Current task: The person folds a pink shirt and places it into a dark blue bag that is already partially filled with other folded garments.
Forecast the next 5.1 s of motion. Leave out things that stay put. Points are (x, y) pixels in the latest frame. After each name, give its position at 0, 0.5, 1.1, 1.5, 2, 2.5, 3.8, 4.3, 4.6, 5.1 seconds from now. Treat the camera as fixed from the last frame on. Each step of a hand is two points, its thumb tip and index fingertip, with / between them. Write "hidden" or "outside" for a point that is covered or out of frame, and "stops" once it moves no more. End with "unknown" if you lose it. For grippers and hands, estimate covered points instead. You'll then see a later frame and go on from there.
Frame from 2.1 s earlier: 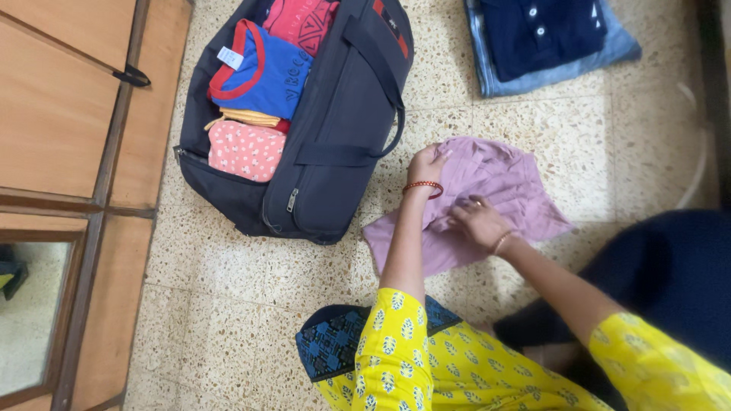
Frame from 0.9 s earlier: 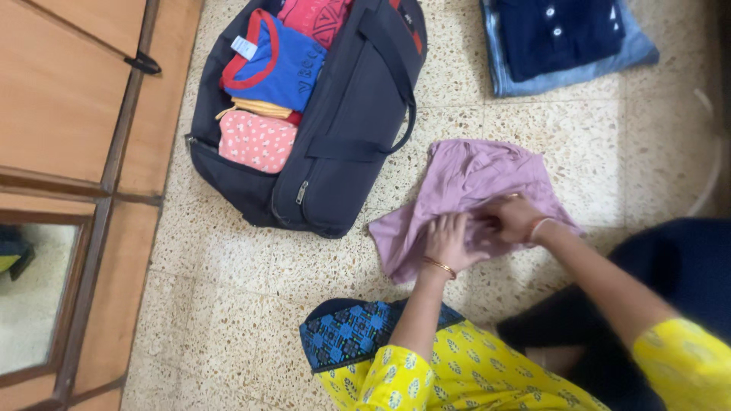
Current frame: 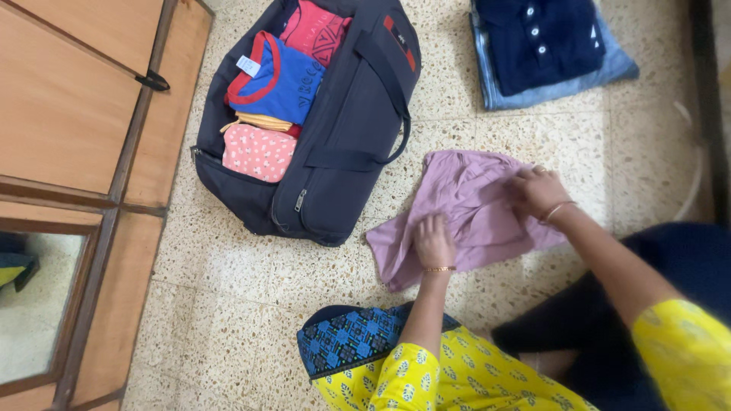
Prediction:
pink shirt: (468, 215) (468, 215) (467, 217) (467, 218) (474, 214) (476, 226) (467, 231) stops
left hand: (449, 228)/(444, 216) (489, 240)/(475, 208) (493, 251)/(498, 222) (502, 259)/(510, 235) (451, 187)/(424, 177) (489, 200)/(485, 185) (500, 237)/(493, 218) (464, 244)/(461, 215) (465, 257)/(454, 220) (415, 261)/(406, 233)
right hand: (514, 204)/(508, 186) (507, 187)/(509, 173) (559, 232)/(542, 215) (555, 232)/(548, 226) (486, 247)/(490, 207) (490, 250)/(495, 222) (530, 234)/(542, 210) (512, 224)/(514, 224) (514, 221)/(511, 220) (524, 238)/(531, 226)

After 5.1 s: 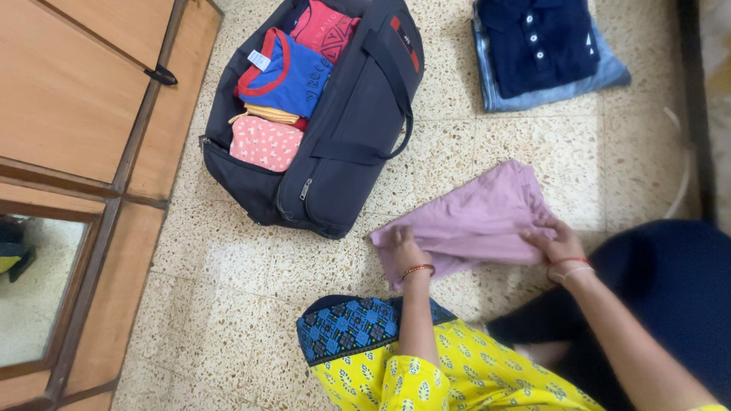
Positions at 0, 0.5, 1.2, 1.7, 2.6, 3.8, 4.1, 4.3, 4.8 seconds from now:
left hand: (419, 253)/(410, 226) (398, 261)/(391, 256) (433, 251)/(431, 247) (458, 245)/(455, 238) (426, 223)/(418, 232) (445, 238)/(433, 238) (428, 233)/(415, 228) (447, 234)/(434, 217) (470, 234)/(451, 208)
right hand: (526, 232)/(532, 222) (525, 259)/(540, 255) (524, 252)/(534, 251) (531, 225)/(526, 222) (511, 222)/(520, 217) (500, 244)/(496, 189) (501, 240)/(499, 186) (514, 219)/(515, 182) (463, 229)/(463, 201)

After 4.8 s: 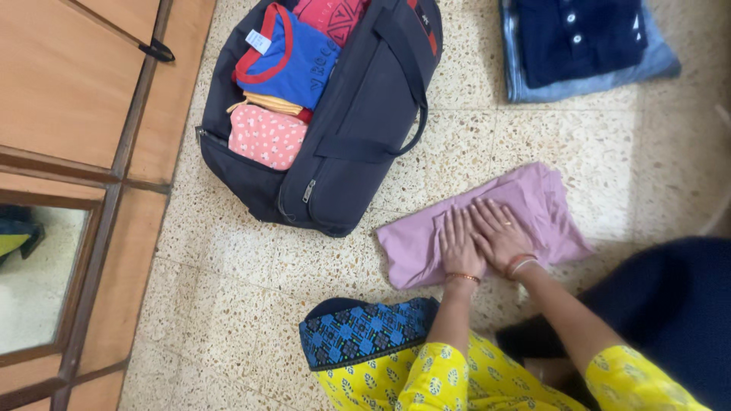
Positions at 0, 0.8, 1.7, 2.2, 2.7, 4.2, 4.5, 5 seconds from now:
pink shirt: (482, 227) (477, 232) (474, 230) (474, 231) (476, 230) (522, 202) stops
left hand: (481, 238)/(462, 209) (477, 234)/(465, 206) (480, 233)/(461, 201) (475, 234)/(463, 209) (404, 235)/(378, 230) (446, 208)/(443, 194) (448, 206)/(432, 187) (440, 221)/(424, 227)
right hand: (474, 233)/(475, 203) (476, 227)/(479, 198) (512, 193)/(533, 158) (477, 231)/(482, 199) (485, 225)/(491, 192) (483, 211)/(498, 178) stops

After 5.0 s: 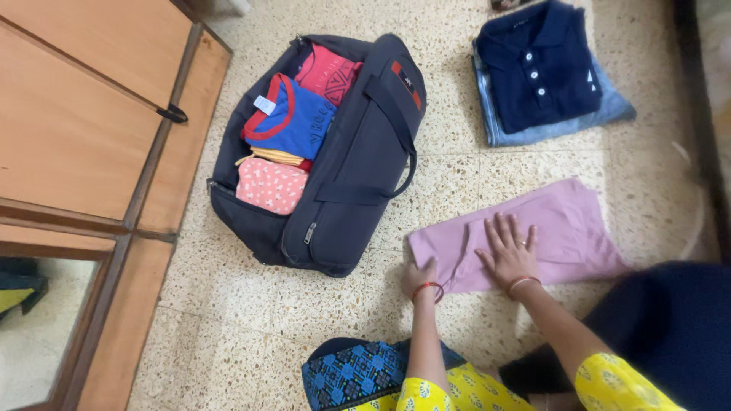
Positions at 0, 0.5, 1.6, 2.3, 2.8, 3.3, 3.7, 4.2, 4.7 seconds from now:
pink shirt: (517, 241) (498, 265) (526, 260) (534, 256) (535, 260) (484, 261) (485, 264) (477, 265) (478, 262)
left hand: (436, 261)/(420, 267) (428, 268)/(417, 259) (535, 277)/(530, 251) (538, 281)/(527, 238) (541, 266)/(524, 228) (407, 258)/(402, 260) (405, 273)/(391, 269) (398, 265)/(383, 252) (511, 266)/(510, 258)
right hand: (476, 250)/(488, 219) (477, 287)/(477, 239) (543, 238)/(539, 248) (563, 233)/(557, 241) (554, 236)/(556, 235) (511, 278)/(512, 250) (517, 295)/(491, 249) (542, 280)/(554, 266) (550, 265)/(554, 258)

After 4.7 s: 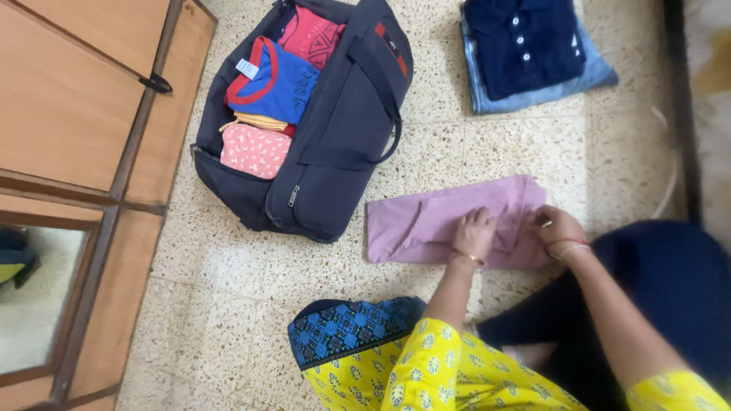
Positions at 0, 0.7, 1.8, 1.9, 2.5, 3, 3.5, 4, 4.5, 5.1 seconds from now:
left hand: (493, 228)/(493, 220) (445, 248)/(444, 212) (375, 235)/(373, 240) (373, 232)/(369, 235) (382, 233)/(368, 229) (392, 259)/(382, 265) (375, 235)/(376, 246) (384, 247)/(373, 246) (385, 248)/(380, 246) (382, 234)/(382, 225)
right hand: (531, 226)/(535, 220) (491, 267)/(468, 226) (547, 149)/(546, 138) (554, 165)/(552, 157) (547, 230)/(561, 224) (548, 231)/(550, 227) (545, 204)/(542, 202) (551, 230)/(540, 219) (557, 231)/(553, 224) (484, 257)/(475, 218)

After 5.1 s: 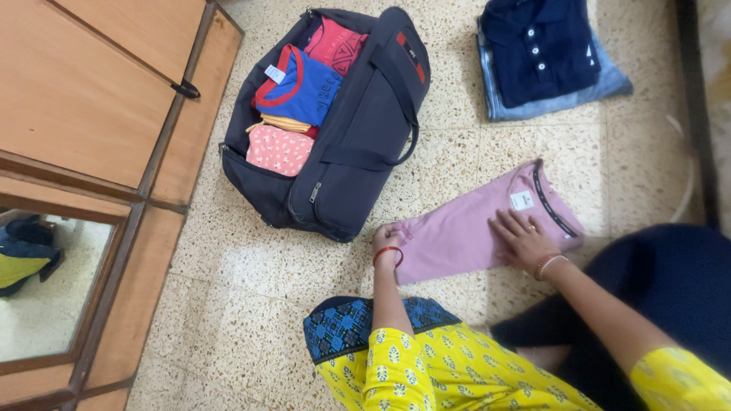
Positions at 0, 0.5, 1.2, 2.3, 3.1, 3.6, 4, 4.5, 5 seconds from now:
left hand: (398, 234)/(399, 225) (398, 231)/(389, 219) (472, 230)/(468, 225) (476, 231)/(475, 224) (479, 236)/(472, 219) (422, 224)/(396, 217) (429, 228)/(414, 215) (459, 232)/(451, 230) (406, 229)/(402, 228)

